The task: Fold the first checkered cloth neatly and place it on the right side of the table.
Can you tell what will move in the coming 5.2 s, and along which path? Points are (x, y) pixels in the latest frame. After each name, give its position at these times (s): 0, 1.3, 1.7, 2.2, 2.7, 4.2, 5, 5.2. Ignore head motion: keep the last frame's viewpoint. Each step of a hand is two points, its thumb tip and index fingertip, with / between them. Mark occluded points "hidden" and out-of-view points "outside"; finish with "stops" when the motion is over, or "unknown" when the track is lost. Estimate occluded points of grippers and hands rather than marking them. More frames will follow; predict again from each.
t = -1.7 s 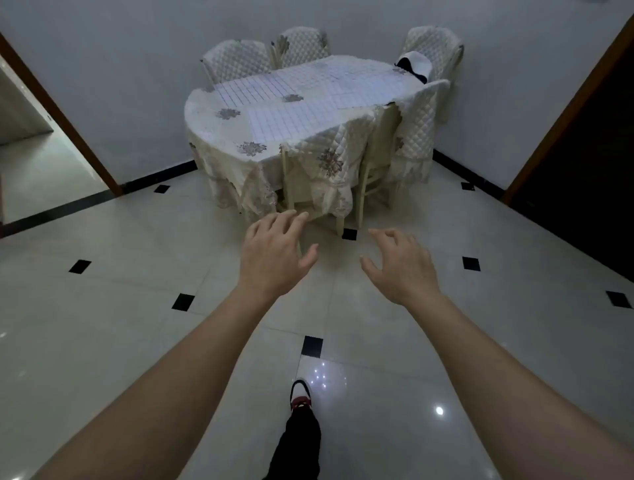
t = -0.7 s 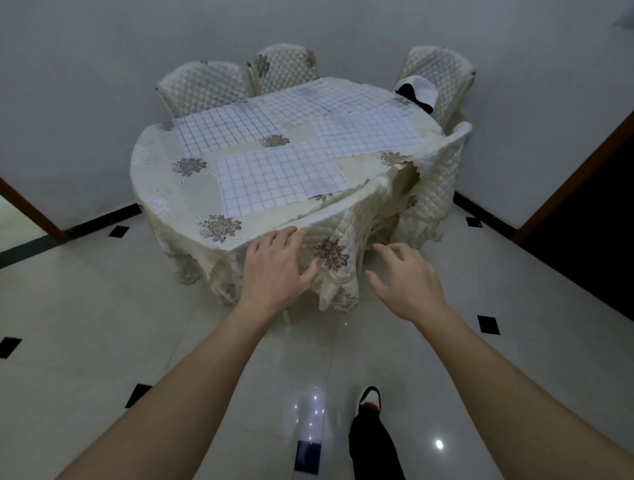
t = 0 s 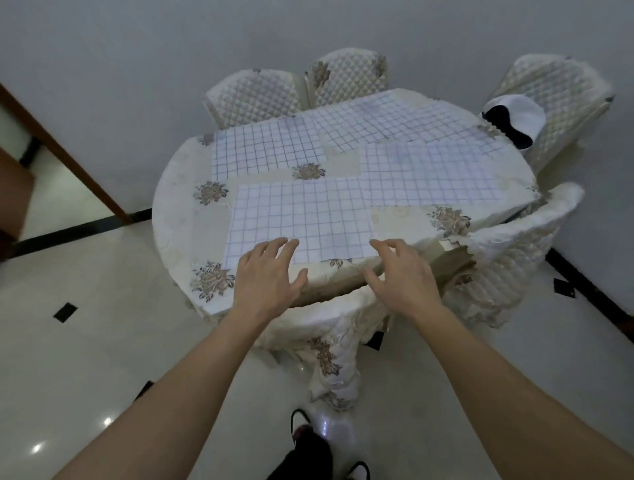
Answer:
white checkered cloth: (300, 220) (300, 220) (300, 220) (300, 220) (298, 221) (301, 233) (300, 240) (297, 234)
left hand: (302, 270)/(292, 244) (279, 263)/(278, 243) (280, 266)/(280, 249) (277, 267)/(278, 253) (271, 258)/(277, 253) (250, 255)/(259, 259) (239, 221)/(236, 223) (268, 224)/(262, 218)
right hand: (368, 267)/(375, 241) (305, 251)/(304, 232) (304, 265)/(303, 246) (322, 260)/(311, 246) (310, 264)/(310, 246) (359, 220)/(348, 222) (339, 204)/(338, 192) (318, 209)/(317, 197)

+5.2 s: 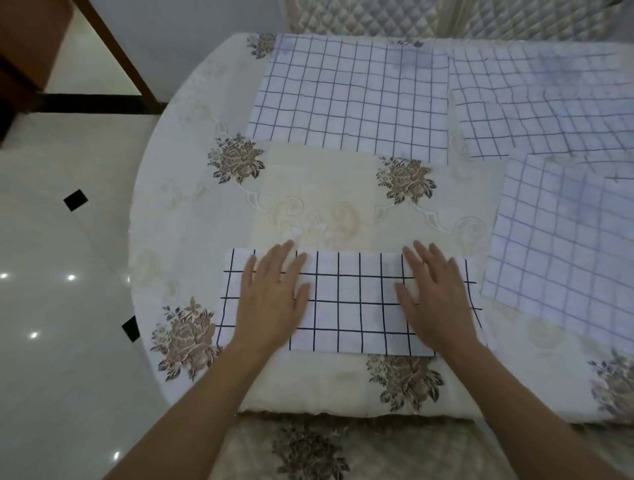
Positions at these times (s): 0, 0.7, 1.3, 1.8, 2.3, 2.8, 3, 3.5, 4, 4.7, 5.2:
white checkered cloth: (349, 302) (347, 302) (346, 302) (350, 303) (355, 319) (364, 322) (366, 318) (379, 316) (360, 313) (315, 306) (316, 311)
left hand: (304, 282)/(300, 258) (307, 303)/(293, 263) (272, 298)/(264, 260) (300, 289)/(298, 251) (452, 301)/(472, 300) (466, 325)/(491, 318) (466, 325)/(492, 316) (496, 305)/(501, 298) (473, 273)/(478, 274) (270, 289)/(277, 291) (260, 304)/(265, 308)
right hand: (402, 284)/(410, 252) (415, 303)/(438, 270) (417, 299)/(432, 264) (455, 309)/(464, 276) (492, 351)/(506, 336) (471, 332)/(493, 336) (474, 322)/(492, 329) (506, 321)/(514, 324) (493, 307)/(489, 296) (291, 343)/(296, 322) (247, 370)/(275, 349)

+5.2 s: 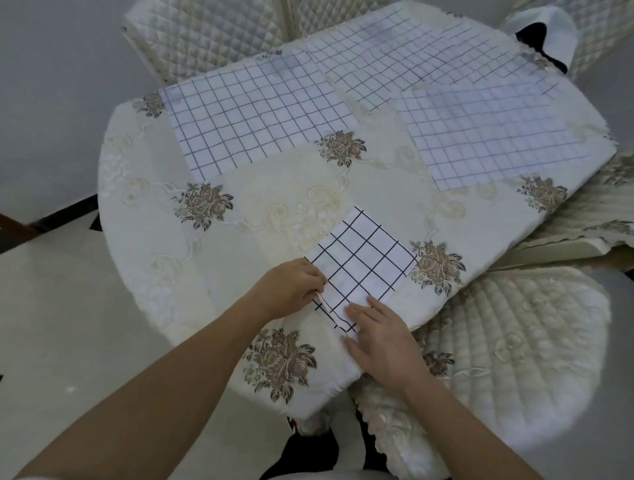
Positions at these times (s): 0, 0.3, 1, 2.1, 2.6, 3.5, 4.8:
white checkered cloth: (357, 267) (360, 265) (349, 272) (353, 269) (350, 270) (355, 278) (402, 242)
left hand: (312, 294)/(318, 293) (328, 283)/(326, 284) (358, 273)/(331, 242) (372, 281)/(335, 246) (364, 282)/(324, 248) (381, 234)/(392, 228) (418, 196)/(414, 196)
right hand: (345, 338)/(349, 313) (359, 311)/(359, 292) (358, 246)/(366, 213) (364, 246)/(371, 215) (365, 232)/(372, 201) (408, 252)/(413, 243) (434, 212)/(430, 204)

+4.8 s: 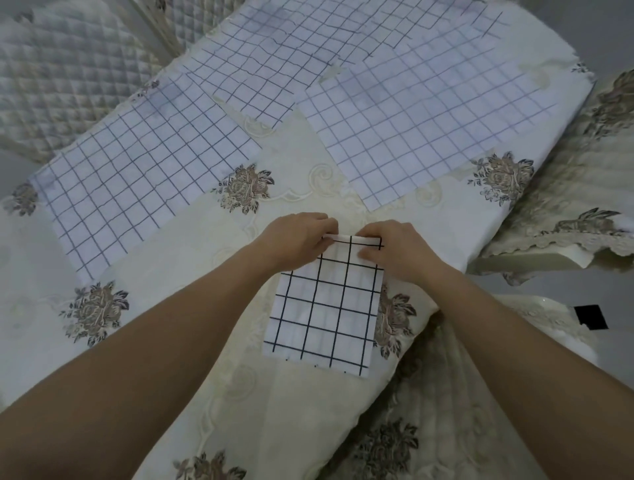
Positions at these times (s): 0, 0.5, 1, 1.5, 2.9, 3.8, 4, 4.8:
white checkered cloth: (327, 302) (320, 320) (316, 326) (322, 328) (326, 323) (329, 328) (325, 332) (324, 331)
left hand: (333, 238)/(330, 237) (315, 270)/(320, 265) (310, 330)/(321, 327) (309, 355)/(312, 347) (313, 322)/(303, 284) (293, 322)/(278, 285) (275, 318)/(248, 292) (301, 374)/(291, 367)
right hand: (359, 252)/(354, 240) (346, 272)/(338, 259) (355, 344)/(336, 316) (345, 370)/(339, 330) (330, 331)/(352, 292) (347, 349)/(372, 296) (355, 319)/(361, 271) (315, 293)/(327, 289)

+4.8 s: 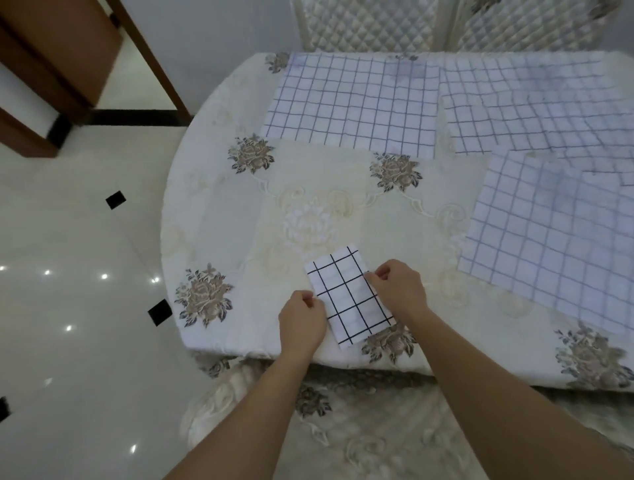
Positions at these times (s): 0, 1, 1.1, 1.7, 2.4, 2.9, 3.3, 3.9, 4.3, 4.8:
white checkered cloth: (349, 296) (356, 291) (355, 288) (341, 292) (262, 343) (80, 430) outside outside outside (123, 110)
left hand: (313, 299)/(310, 292) (300, 294)/(312, 296) (303, 288)/(319, 294) (309, 265)/(314, 291) (225, 324)/(232, 356) (22, 445)/(39, 479) outside outside outside (129, 99)/(127, 117)
right hand: (368, 272)/(377, 278) (376, 278)/(367, 275) (379, 275)/(368, 270) (378, 275)/(365, 289) (305, 309)/(303, 341) (128, 369)/(135, 394) outside/(4, 370) outside (28, 142)/(28, 162) (159, 121)/(145, 138)

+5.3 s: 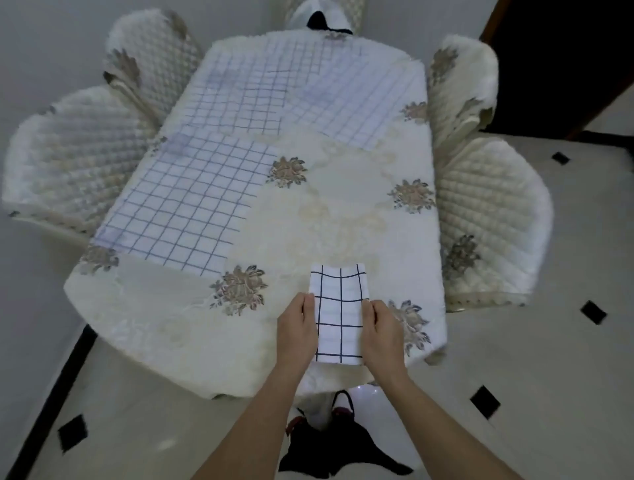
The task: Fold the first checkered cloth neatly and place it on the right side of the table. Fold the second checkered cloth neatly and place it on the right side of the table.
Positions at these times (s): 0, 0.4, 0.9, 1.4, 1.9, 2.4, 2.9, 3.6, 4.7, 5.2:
white checkered cloth: (339, 314) (391, 317) (398, 283) (390, 286) (390, 290) (392, 292) (392, 292) hidden hidden hidden
left hand: (310, 295)/(314, 318) (363, 299)/(365, 306) (375, 270)/(374, 275) (364, 272)/(362, 279) (363, 277)/(354, 284) (359, 261)/(353, 251) (363, 197)/(347, 169) (199, 307)/(162, 282) outside outside
right hand: (366, 303)/(364, 325) (418, 312)/(412, 328) (421, 279)/(415, 292) (410, 283)/(410, 295) (409, 287)/(414, 298) (420, 257)/(422, 257) (404, 191)/(410, 167) (240, 279)/(232, 246) outside outside

